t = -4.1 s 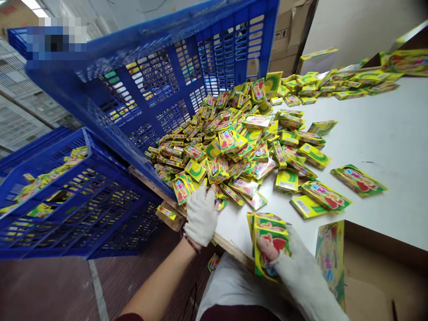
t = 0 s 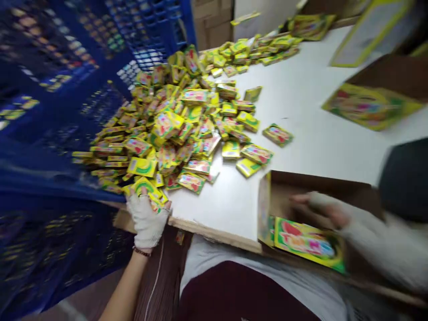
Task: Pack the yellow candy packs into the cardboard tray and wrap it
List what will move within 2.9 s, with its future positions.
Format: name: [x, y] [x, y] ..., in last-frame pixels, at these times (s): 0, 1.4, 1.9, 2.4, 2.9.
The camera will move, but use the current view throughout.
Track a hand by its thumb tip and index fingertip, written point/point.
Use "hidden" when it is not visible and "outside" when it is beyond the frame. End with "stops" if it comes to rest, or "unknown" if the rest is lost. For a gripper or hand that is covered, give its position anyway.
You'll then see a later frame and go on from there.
bunch of yellow candy packs: [308, 243] [306, 248] [317, 255] [300, 246] [334, 255]
small bunch of yellow candy packs: [148, 193] [290, 199] [289, 196] [282, 204] [337, 236]
left hand: [170, 199]/[144, 185] [300, 220]/[273, 183] [293, 216]/[271, 179] [286, 226]/[268, 186] [318, 251]/[342, 205]
right hand: [323, 211]/[294, 207] [317, 243]/[290, 237] [332, 248]/[305, 235] [319, 235]/[322, 239] [347, 222]/[344, 227]

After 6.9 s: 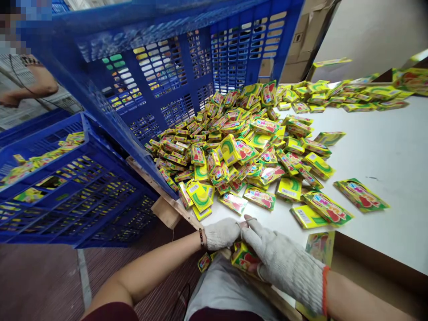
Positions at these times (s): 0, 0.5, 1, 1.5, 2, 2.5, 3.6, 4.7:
stack of yellow candy packs: [246, 258] [269, 250] [267, 232] [250, 226] [248, 227] [240, 221] [246, 203] outside
right hand: [260, 255]/[240, 234] [257, 246]/[256, 221] [260, 224]/[259, 199] [261, 235]/[247, 208] [247, 228]/[254, 200] [249, 239]/[247, 195] [243, 230]/[251, 184] outside/[370, 293]

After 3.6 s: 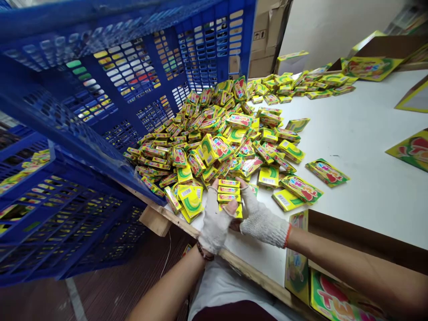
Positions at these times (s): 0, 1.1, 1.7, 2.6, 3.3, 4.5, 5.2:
stack of yellow candy packs: [229, 198] [384, 285] [331, 258] [340, 252] stops
yellow candy pack: [302, 189] [302, 189] [302, 189] [316, 197] [377, 279] hidden hidden
left hand: [228, 195]/[217, 180] outside [368, 317]/[364, 306] [355, 307]/[366, 304] [344, 303]/[359, 296] [247, 198]/[251, 189] [256, 206]/[247, 191]
right hand: [230, 224]/[233, 178] [383, 296]/[340, 259] [314, 244]/[323, 260] [308, 190]/[300, 178] [410, 292]/[384, 262] unknown

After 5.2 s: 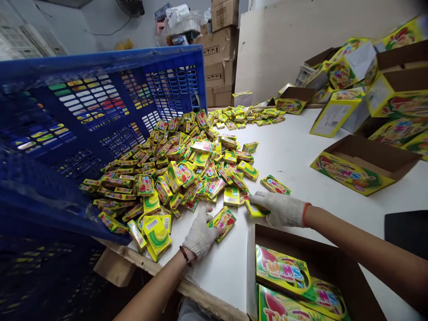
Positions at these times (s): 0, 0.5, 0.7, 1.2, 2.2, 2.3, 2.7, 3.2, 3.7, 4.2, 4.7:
stack of yellow candy packs: [256, 209] [236, 211] [231, 226] [217, 226] [205, 272] [205, 269] [211, 252] [208, 258] [207, 259] [211, 253] [197, 239]
left hand: [222, 229]/[214, 214] [228, 203]/[227, 206] [218, 200]/[224, 208] [169, 179]/[170, 175] [247, 235]/[240, 217] [241, 234]/[237, 214] [204, 226]/[201, 226] [185, 206]/[188, 205] [187, 192]/[182, 185] [209, 226]/[209, 221] unknown
right hand: [264, 216]/[250, 207] [248, 210]/[238, 208] [239, 220]/[232, 216] [228, 223]/[219, 221] [209, 270]/[190, 257] [216, 274]/[199, 257] [227, 266]/[210, 237] [225, 270]/[204, 247] [226, 269]/[204, 248] [229, 264]/[209, 241] [206, 265]/[195, 213]

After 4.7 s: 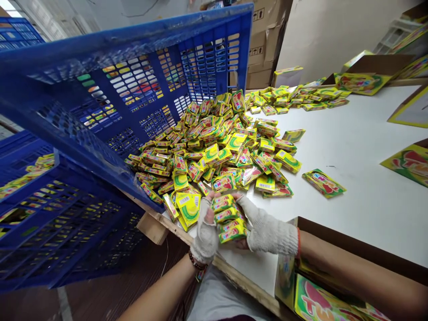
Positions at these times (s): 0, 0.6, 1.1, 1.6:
stack of yellow candy packs: [228, 219] [237, 220] [235, 219] [342, 209]
right hand: [236, 244]/[226, 196] [242, 242]/[228, 216] [264, 242]/[247, 186] [343, 231]/[335, 185]

